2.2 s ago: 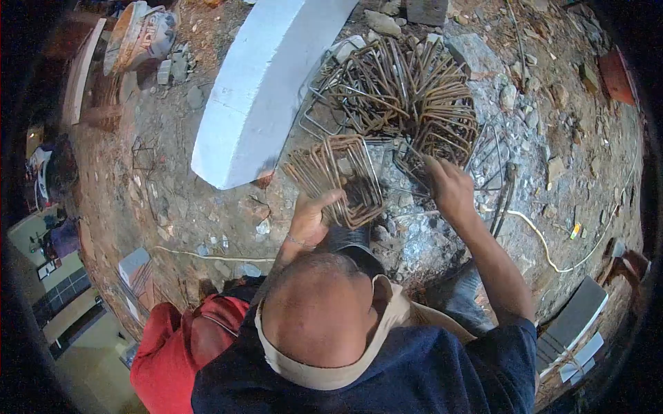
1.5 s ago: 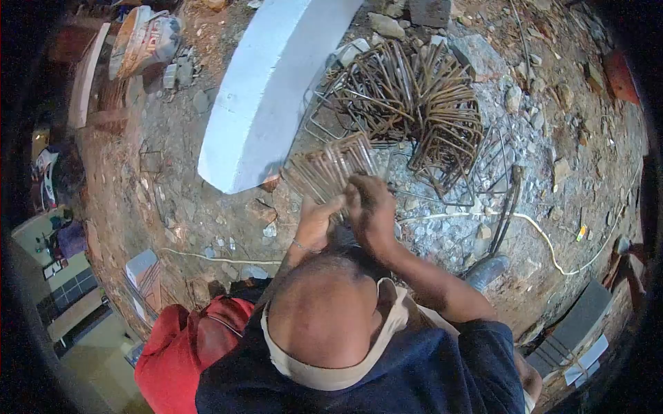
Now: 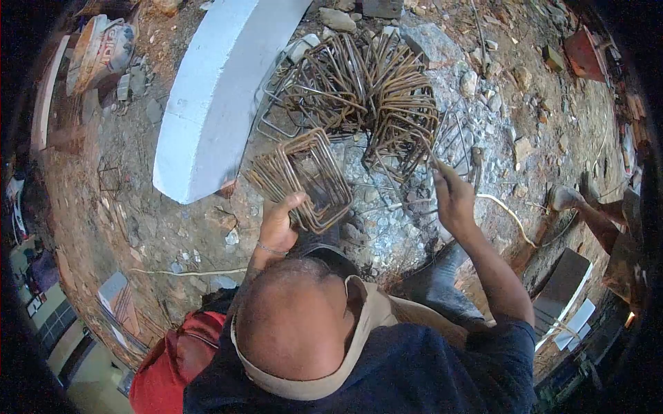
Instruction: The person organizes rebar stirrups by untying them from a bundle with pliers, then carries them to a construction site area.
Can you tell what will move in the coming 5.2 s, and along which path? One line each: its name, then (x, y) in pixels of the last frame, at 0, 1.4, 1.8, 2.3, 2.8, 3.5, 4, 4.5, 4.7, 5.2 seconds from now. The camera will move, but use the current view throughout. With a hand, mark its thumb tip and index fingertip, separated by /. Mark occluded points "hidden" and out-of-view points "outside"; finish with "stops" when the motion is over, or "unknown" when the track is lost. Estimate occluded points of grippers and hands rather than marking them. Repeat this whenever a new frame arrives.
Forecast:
stack of rebar stirrups: (302, 180) (294, 178) (293, 178) (302, 183) (314, 182) (308, 175) (288, 187) (272, 182) (269, 176) (269, 185)
rusty rebar stirrup: (435, 150) (335, 175) hidden hidden hidden hidden hidden hidden hidden hidden
few rusty rebar stirrups: hidden hidden hidden hidden hidden (365, 154) (375, 162) (367, 174) (380, 180) (297, 157)
left hand: (298, 190)/(300, 186) (298, 189)/(294, 171) (306, 197)/(297, 182) (304, 209)/(300, 189) (294, 193)/(303, 178) (307, 224)/(288, 182) (255, 197)/(288, 178) (242, 194)/(281, 153) (237, 194)/(274, 150) (241, 203)/(271, 167)
right hand: (437, 177)/(438, 160) (341, 177)/(341, 162) (318, 195)/(331, 167) (318, 217)/(320, 190) (334, 217)/(329, 189) (363, 185)/(368, 171) (396, 178)/(394, 170) (404, 185)/(403, 172) (403, 198)/(399, 189) (302, 156)/(302, 148)

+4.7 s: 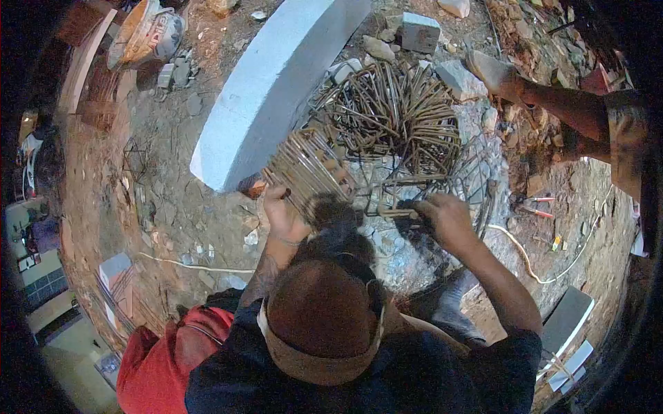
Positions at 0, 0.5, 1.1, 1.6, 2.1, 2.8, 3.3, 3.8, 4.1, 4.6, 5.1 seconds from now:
stack of rebar stirrups: (311, 176) (304, 188) (295, 184) (303, 188) (310, 188) (309, 188) (322, 189) (312, 186) (303, 187) (312, 186) (331, 178)
few rusty rebar stirrups: (406, 197) (331, 169) (319, 167) hidden hidden (368, 183) hidden hidden hidden hidden hidden
pair of rusty rebar stirrups: hidden hidden hidden hidden hidden hidden hidden (420, 186) (398, 192) (411, 169) (400, 160)
left hand: (281, 186)/(317, 155) (279, 198)/(310, 172) (269, 196)/(295, 186) (284, 190)/(312, 182) (287, 194)/(311, 190) (288, 189)/(311, 182) (294, 201)/(319, 188) (296, 202)/(308, 181) (283, 196)/(295, 179) (291, 192)/(309, 175) (316, 213)/(308, 178)
right hand: (425, 214)/(422, 206) (336, 168)/(336, 161) (327, 179)/(326, 167) (341, 220)/(342, 194) (346, 226)/(358, 188) (365, 201)/(377, 190) (353, 217)/(356, 190) (359, 196)/(359, 182) (415, 215)/(411, 206) (430, 204)/(433, 197) (408, 177)/(407, 172)

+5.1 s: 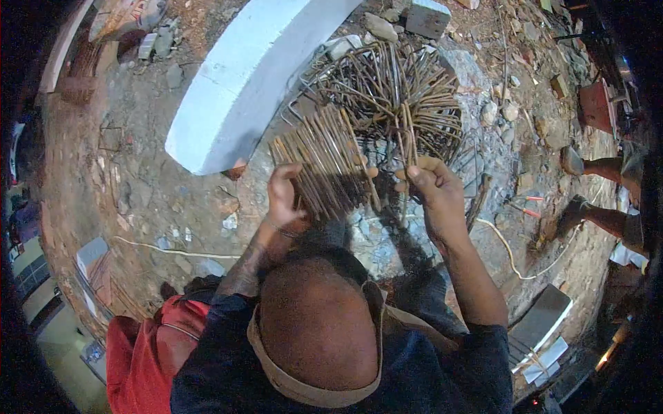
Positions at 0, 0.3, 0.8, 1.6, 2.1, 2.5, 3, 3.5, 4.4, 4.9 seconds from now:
stack of rebar stirrups: (323, 162) (323, 160) (332, 168) (330, 169) (323, 172) (329, 168) (314, 163) (397, 95) hidden (543, 387)
pair of rusty rebar stirrups: (406, 150) (404, 158) (403, 156) (393, 156) (384, 161) (398, 138) (359, 153) hidden hidden hidden
left hand: (306, 201)/(297, 161) (297, 163)/(339, 138) (315, 168)/(350, 145) (302, 174)/(359, 154) (290, 170)/(348, 154) (287, 173)/(340, 155) (289, 177)/(328, 153) (325, 68)/(337, 65) unknown
right hand: (413, 169)/(410, 163) (409, 169)/(408, 164) (406, 166)/(408, 161) (419, 148)/(413, 146) (393, 151)/(396, 155) (411, 145)/(400, 153) (374, 178)/(371, 169) (447, 110)/(460, 64) unknown

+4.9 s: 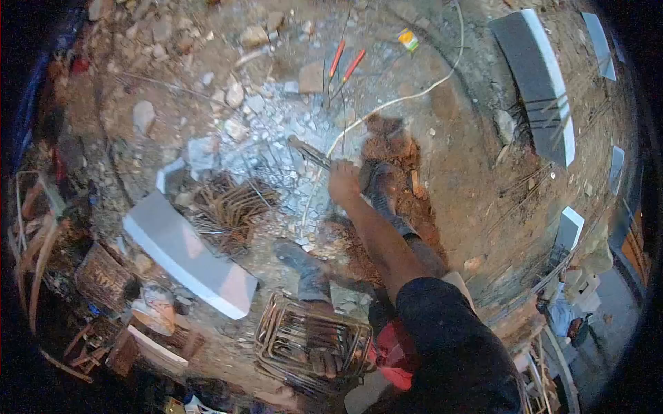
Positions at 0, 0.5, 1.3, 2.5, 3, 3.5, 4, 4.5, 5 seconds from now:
stack of rebar stirrups: (313, 344) (326, 328) hidden hidden hidden hidden hidden hidden hidden
long dark pliers: (313, 154) (315, 160) (592, 335) hidden hidden hidden hidden hidden hidden
left hand: (293, 376)/(303, 349) (279, 364)/(293, 338) unknown
right hand: (336, 175)/(339, 166) (336, 179)/(337, 175) (568, 373)/(571, 364) unknown

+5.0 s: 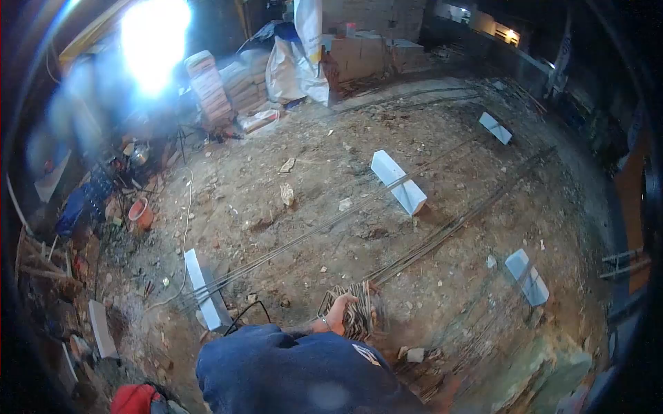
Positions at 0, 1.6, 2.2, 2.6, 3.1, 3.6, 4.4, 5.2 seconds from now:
stack of rebar stirrups: (352, 308) (532, 157) (532, 138) (530, 128) (528, 112) (518, 105) (517, 110) (514, 117)
long dark pliers: hidden (564, 229) (552, 193) (545, 176) (537, 159) (529, 154) (518, 149) (502, 142)
left hand: (355, 296)/(370, 303) (530, 154)/(534, 157) (530, 135)/(532, 138) (528, 126)/(529, 128) (526, 110)/(527, 112) (516, 103)/(517, 104) (515, 107)/(515, 109) (514, 115)/(513, 118)
right hand: (444, 372)/(438, 381) (564, 216)/(563, 220) (548, 211)/(549, 214) (542, 195)/(543, 197) (540, 142)/(541, 145) (532, 150)/(533, 153) (524, 133)/(526, 135) (511, 127)/(511, 128)

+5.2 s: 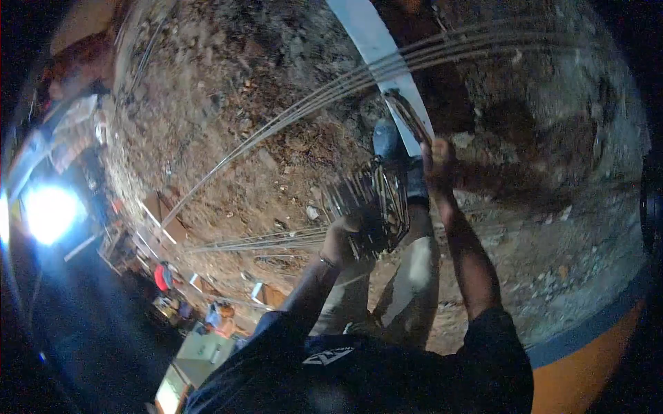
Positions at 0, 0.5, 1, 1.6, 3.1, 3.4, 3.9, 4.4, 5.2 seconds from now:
stack of rebar stirrups: (365, 212) (387, 221) (535, 246) (633, 199) hidden hidden hidden hidden hidden
left hand: (351, 222)/(368, 206) (405, 250)/(405, 241) (542, 260)/(535, 248) unknown
right hand: (427, 152)/(440, 140) (436, 233)/(432, 212) (547, 250)/(536, 236) (629, 214)/(623, 203) unknown

